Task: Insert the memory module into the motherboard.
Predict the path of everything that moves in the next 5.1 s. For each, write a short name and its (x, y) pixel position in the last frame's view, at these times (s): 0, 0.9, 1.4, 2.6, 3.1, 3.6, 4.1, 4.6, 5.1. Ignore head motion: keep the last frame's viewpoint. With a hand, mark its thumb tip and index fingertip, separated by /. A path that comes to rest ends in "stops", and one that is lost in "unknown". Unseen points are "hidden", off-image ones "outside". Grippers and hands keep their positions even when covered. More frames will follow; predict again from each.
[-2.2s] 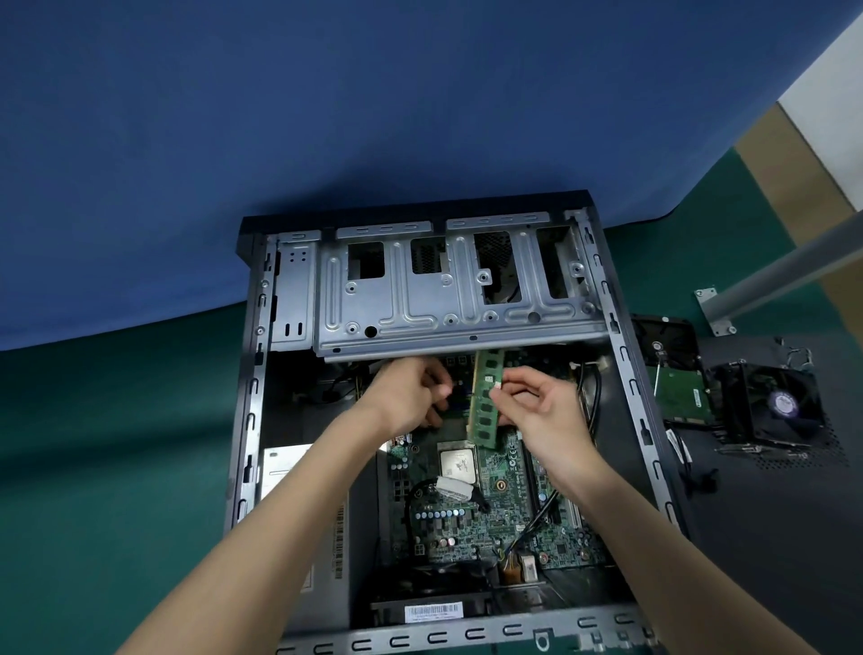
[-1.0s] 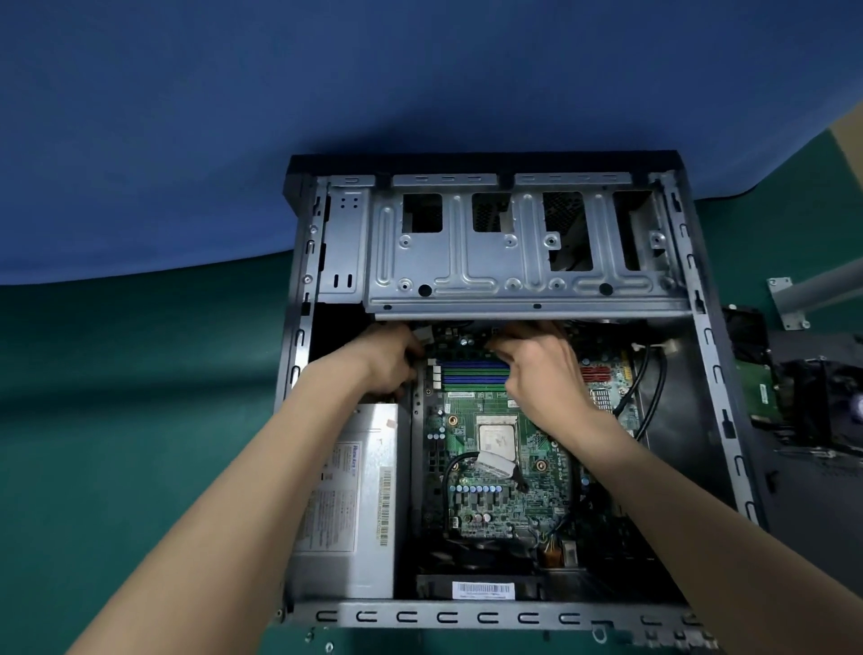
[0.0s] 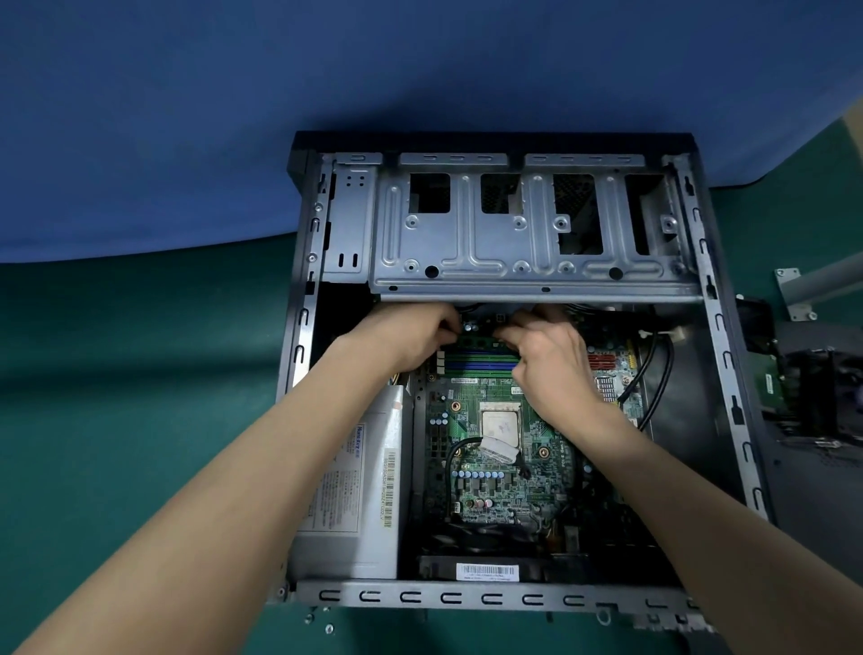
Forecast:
green memory module: (479, 344) (479, 343) (479, 345) (534, 349) (538, 351) (547, 349) (544, 349) (542, 346) (487, 350)
left hand: (452, 332)/(457, 328) (455, 326)/(456, 322) (454, 327)/(452, 330) (488, 331)/(499, 338) (489, 332)/(497, 337) (499, 351)/(508, 361) (499, 354)/(508, 361) (505, 350)/(508, 348) (425, 323)/(439, 298)
right hand: (536, 365)/(499, 325) (531, 355)/(502, 331) (532, 362)/(507, 338) (586, 352)/(570, 346) (574, 352)/(559, 364) (567, 364)/(567, 354) (582, 366)/(567, 347) (569, 362)/(566, 347) (549, 390)/(530, 355)

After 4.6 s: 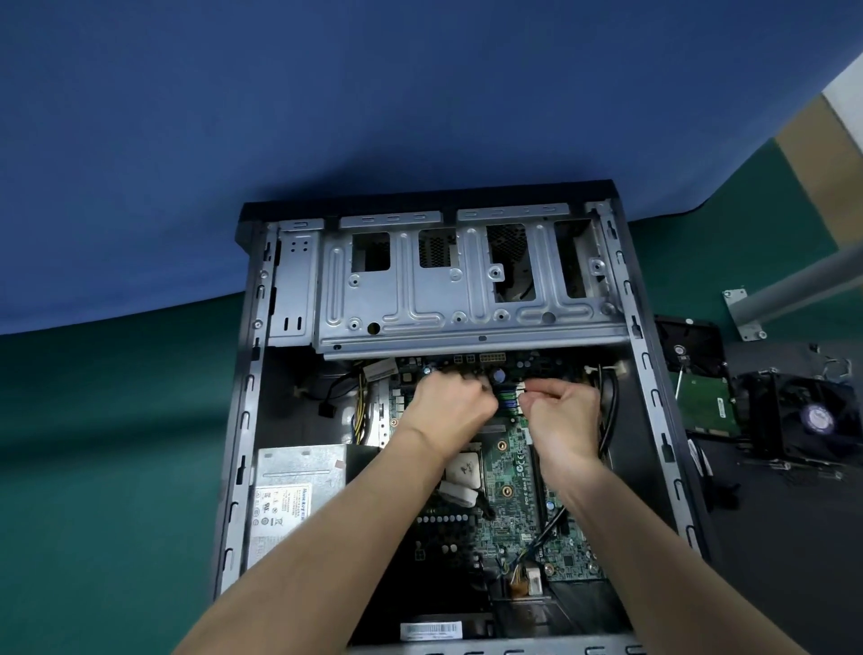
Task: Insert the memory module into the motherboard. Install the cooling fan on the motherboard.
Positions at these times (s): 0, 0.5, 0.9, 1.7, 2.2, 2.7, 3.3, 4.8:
green memory module: (499, 386) (446, 394) (448, 392) (447, 391) (460, 392) (461, 393) (461, 392) (451, 395)
black cooling fan with heatsink: (812, 419) (812, 419) (812, 419) (812, 419) (812, 419) (812, 419) (812, 419) (792, 414)
left hand: (462, 393)/(467, 390) (382, 373)/(397, 345) (382, 401)/(383, 396) (388, 390)/(395, 394) (375, 388)/(390, 382) (381, 389)/(386, 399) (388, 386)/(390, 397) (732, 503)/(654, 479)
right hand: (527, 400)/(523, 385) (507, 430)/(487, 395) (513, 444)/(492, 402) (503, 421)/(482, 393) (543, 413)/(539, 374) (545, 419)/(533, 384) (547, 417)/(534, 381) (774, 435)/(839, 389)

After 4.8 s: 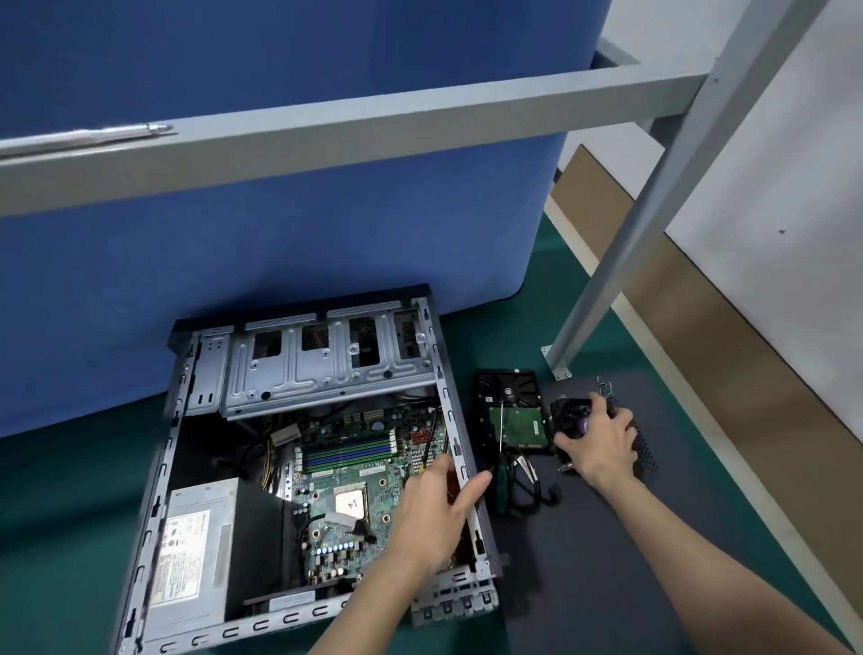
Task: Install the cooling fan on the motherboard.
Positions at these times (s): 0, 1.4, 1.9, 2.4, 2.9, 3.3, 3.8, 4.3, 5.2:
black cooling fan with heatsink: (585, 425) (579, 377) (376, 411) (346, 454) (326, 500) (324, 503) (326, 502) (329, 501) (349, 502)
black cable with white tag: (341, 520) (341, 520) (354, 530) (347, 547) (332, 559) (332, 563) (336, 560) (337, 560) hidden
left hand: (484, 470)/(457, 471) (452, 391)/(462, 378) (353, 554)/(353, 512) (335, 552)/(348, 535) (325, 549)/(319, 563) (319, 555)/(301, 583) (319, 556)/(302, 589) (325, 541)/(311, 569) (358, 520)/(345, 449)
right hand: (556, 437)/(591, 400) (560, 403)/(579, 336) (376, 453)/(362, 359) (347, 497)/(333, 413) (334, 541)/(304, 458) (337, 538)/(306, 457) (342, 532)/(303, 459) (334, 530)/(304, 459) (504, 482)/(511, 483)

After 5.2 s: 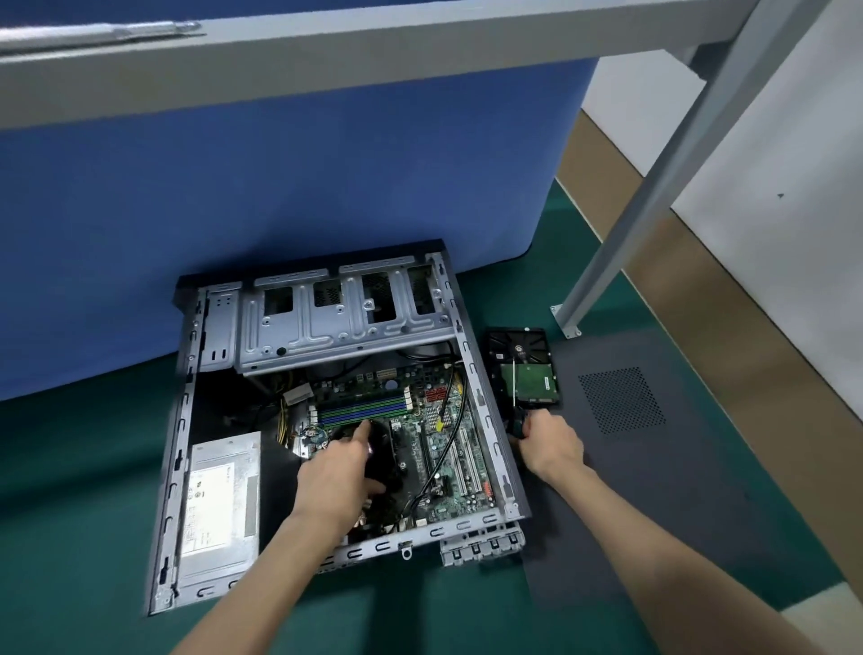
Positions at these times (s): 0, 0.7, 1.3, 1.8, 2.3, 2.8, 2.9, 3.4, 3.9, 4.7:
black cooling fan with heatsink: (371, 455) (365, 452) (365, 452) (370, 451) (383, 443) (388, 454) (384, 461) (385, 463) (389, 464) (391, 468)
green-handled screwdriver: (515, 409) (447, 407) (426, 423) (421, 417) (414, 412) (393, 400) (394, 400) (398, 401) stops
left hand: (380, 472)/(364, 404) (384, 484)/(369, 399) (384, 483)/(370, 400) (405, 457)/(371, 412) (407, 434)/(380, 413) (408, 430)/(394, 417) (405, 422)/(401, 419) (394, 428)/(396, 423) (384, 434)/(401, 417) (385, 439)/(401, 420)
right hand: (521, 434)/(528, 435) (443, 411)/(434, 398) (423, 424)/(429, 412) (423, 419)/(437, 412) (425, 409)/(423, 405) (398, 389)/(404, 377) (389, 376)/(390, 380) (405, 396)/(412, 391) (396, 399)/(399, 394) (403, 404)/(402, 389)

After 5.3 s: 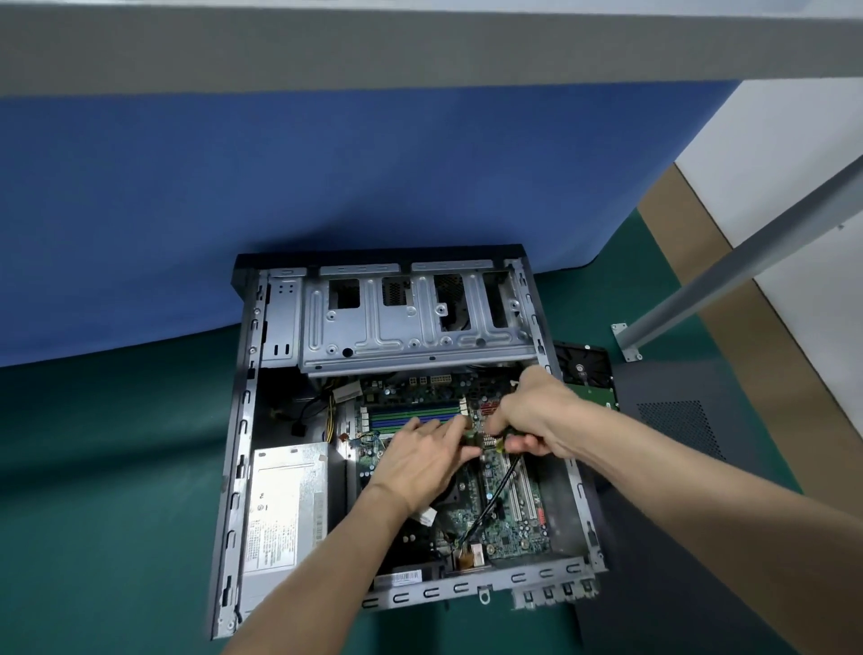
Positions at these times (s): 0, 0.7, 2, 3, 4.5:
black cooling fan with heatsink: (445, 483) (442, 482) (441, 474) (412, 463) (410, 463)
green-handled screwdriver: (491, 438) (520, 487) (497, 486) hidden (492, 493)
left hand: (482, 450)/(459, 432) (471, 506)/(448, 415) (460, 499)/(446, 416) (481, 490)/(485, 483) (477, 486)/(483, 483)
right hand: (489, 434)/(500, 429) (504, 495)/(526, 483) (496, 494)/(503, 475) (483, 497)/(503, 490) (483, 513)/(498, 472)

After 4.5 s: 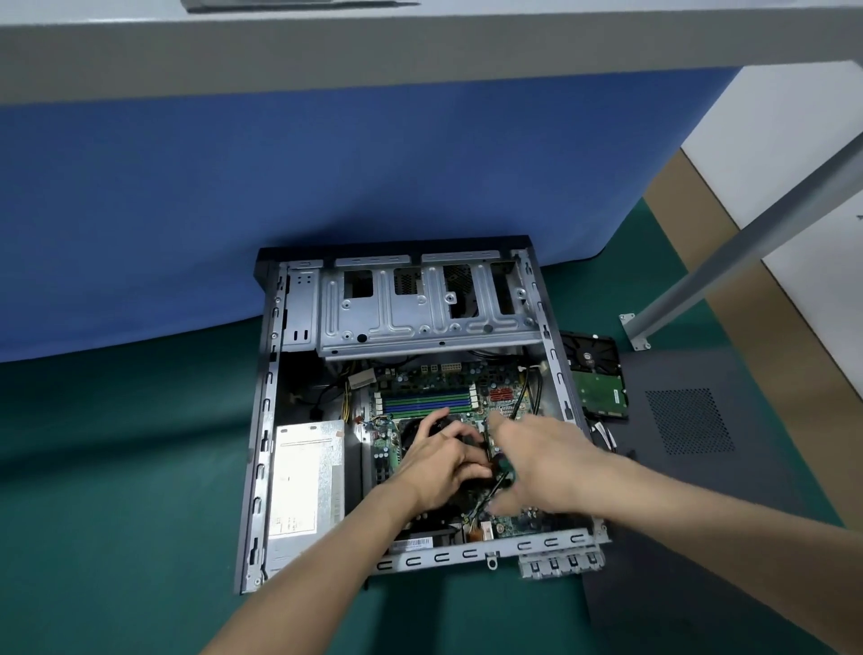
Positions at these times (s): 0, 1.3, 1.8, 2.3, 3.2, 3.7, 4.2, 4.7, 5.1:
black cooling fan with heatsink: (422, 440) (410, 453) (410, 453) (410, 453) (410, 453) (425, 447) (426, 446) (410, 451) (399, 455)
green-handled screwdriver: (500, 466) (439, 438) (425, 439) (420, 435) (395, 430) (382, 427) (384, 449) hidden hidden
left hand: (487, 464)/(493, 462) (356, 391)/(365, 386) (352, 394)/(363, 386) (354, 394)/(363, 387) (413, 407)/(428, 420) (396, 427)/(397, 434) (380, 423)/(386, 411) (392, 423)/(403, 400) (392, 427)/(376, 432)
right hand: (492, 484)/(506, 447) (430, 443)/(447, 440) (419, 440)/(431, 437) (424, 440)/(424, 432) (402, 440)/(387, 334) (405, 490)/(402, 397) (384, 471)/(396, 415) (390, 437)/(389, 418) (406, 452)/(400, 450)

